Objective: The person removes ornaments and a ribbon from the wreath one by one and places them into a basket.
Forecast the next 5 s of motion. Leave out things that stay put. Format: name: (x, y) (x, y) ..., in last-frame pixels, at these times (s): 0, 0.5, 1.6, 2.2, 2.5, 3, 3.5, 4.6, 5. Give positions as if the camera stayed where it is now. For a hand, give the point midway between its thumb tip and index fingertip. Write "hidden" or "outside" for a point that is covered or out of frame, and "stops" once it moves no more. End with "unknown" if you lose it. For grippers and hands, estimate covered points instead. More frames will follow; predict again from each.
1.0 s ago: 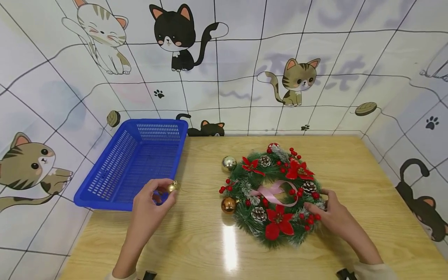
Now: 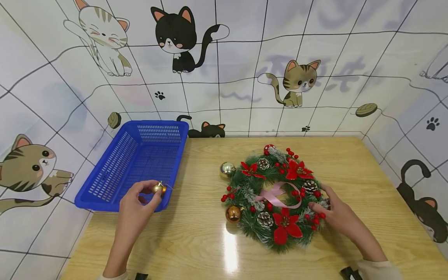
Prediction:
small gold ball ornament: (158, 189) (153, 189) (145, 190) hidden hidden hidden (147, 203) stops
large copper ball ornament: (233, 214) (236, 220) (240, 226) (243, 229) (245, 229) stops
large pale gold ball ornament: (227, 170) (226, 174) (226, 178) (227, 181) stops
left hand: (162, 189) (155, 188) (148, 190) (149, 191) (157, 192) (178, 195) (208, 203) (247, 229) (249, 231)

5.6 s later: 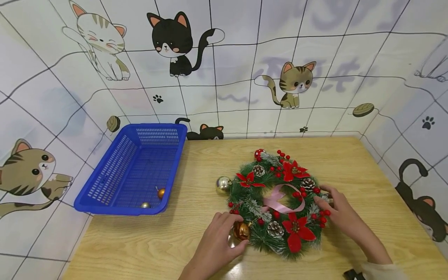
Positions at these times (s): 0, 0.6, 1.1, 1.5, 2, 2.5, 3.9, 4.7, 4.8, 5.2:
large copper ball ornament: (242, 231) (240, 227) (241, 227) (240, 226) (231, 219) (223, 215) (200, 203) (188, 202) (186, 201) (177, 200)
large pale gold ball ornament: (223, 185) (223, 185) (223, 185) (223, 185) (223, 185) (222, 189) (221, 199) stops
left hand: (247, 232) (247, 229) (247, 228) (246, 227) (238, 220) (229, 215) (205, 203) (193, 202) (191, 202) (183, 201)
right hand: (320, 191) (319, 197) (321, 196) (315, 198) (316, 200) (316, 199) stops

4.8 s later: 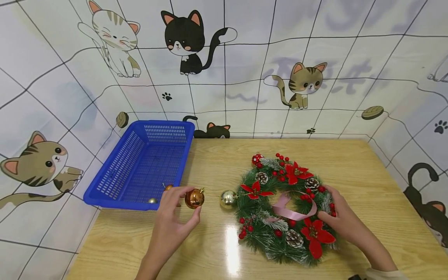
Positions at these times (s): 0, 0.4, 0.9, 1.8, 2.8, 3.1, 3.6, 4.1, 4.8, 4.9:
large copper ball ornament: (195, 198) (185, 197) (179, 195) (168, 192) (154, 189) (150, 188) (143, 189) stops
large pale gold ball ornament: (229, 200) (229, 200) (229, 202) (230, 206) (230, 210) (229, 211) (230, 213) stops
left hand: (200, 199) (191, 198) (184, 196) (173, 193) (157, 191) (153, 189) (144, 190) stops

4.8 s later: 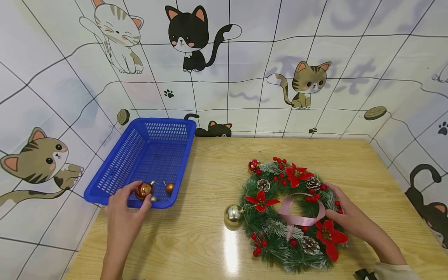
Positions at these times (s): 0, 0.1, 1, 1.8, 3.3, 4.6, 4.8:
large copper ball ornament: (144, 191) (144, 190) (164, 196) stops
left hand: (148, 191) (148, 191) (165, 197) (195, 200) (228, 211) (236, 218) (238, 219)
right hand: (327, 196) (327, 196) (328, 195) (337, 198) (335, 204) stops

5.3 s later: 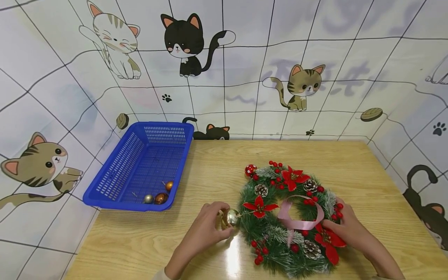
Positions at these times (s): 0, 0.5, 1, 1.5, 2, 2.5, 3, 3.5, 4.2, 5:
large pale gold ball ornament: (230, 219) (231, 217) (235, 216) (239, 218) (244, 217) (242, 214) (235, 210) (230, 207) (222, 206) (207, 199)
left hand: (234, 221) (235, 221) (239, 220) (243, 221) (250, 219) (247, 215) (241, 212) (234, 209) (226, 206) (210, 200)
right hand: (325, 206) (325, 206) (327, 205) (326, 206) (328, 206) (326, 206) (330, 205) (335, 203) (336, 208) (333, 218)

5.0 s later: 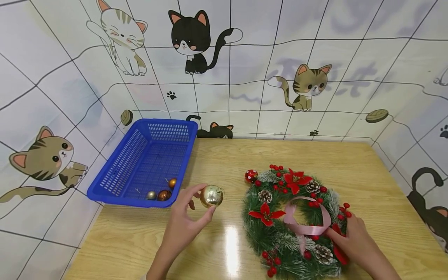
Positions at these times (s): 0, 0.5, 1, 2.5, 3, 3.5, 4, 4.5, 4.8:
large pale gold ball ornament: (211, 197) (199, 192) (185, 189) (157, 187) (157, 187) (156, 189) (156, 189) (156, 190) (166, 184)
decorated green Christmas wreath: (295, 223) (296, 225) (297, 225) (299, 226) (300, 227) (302, 228) (304, 228) stops
left hand: (214, 198) (201, 193) (188, 192) (158, 188) stops
right hand: (336, 220) (343, 219) (340, 222) (339, 212) (342, 212) stops

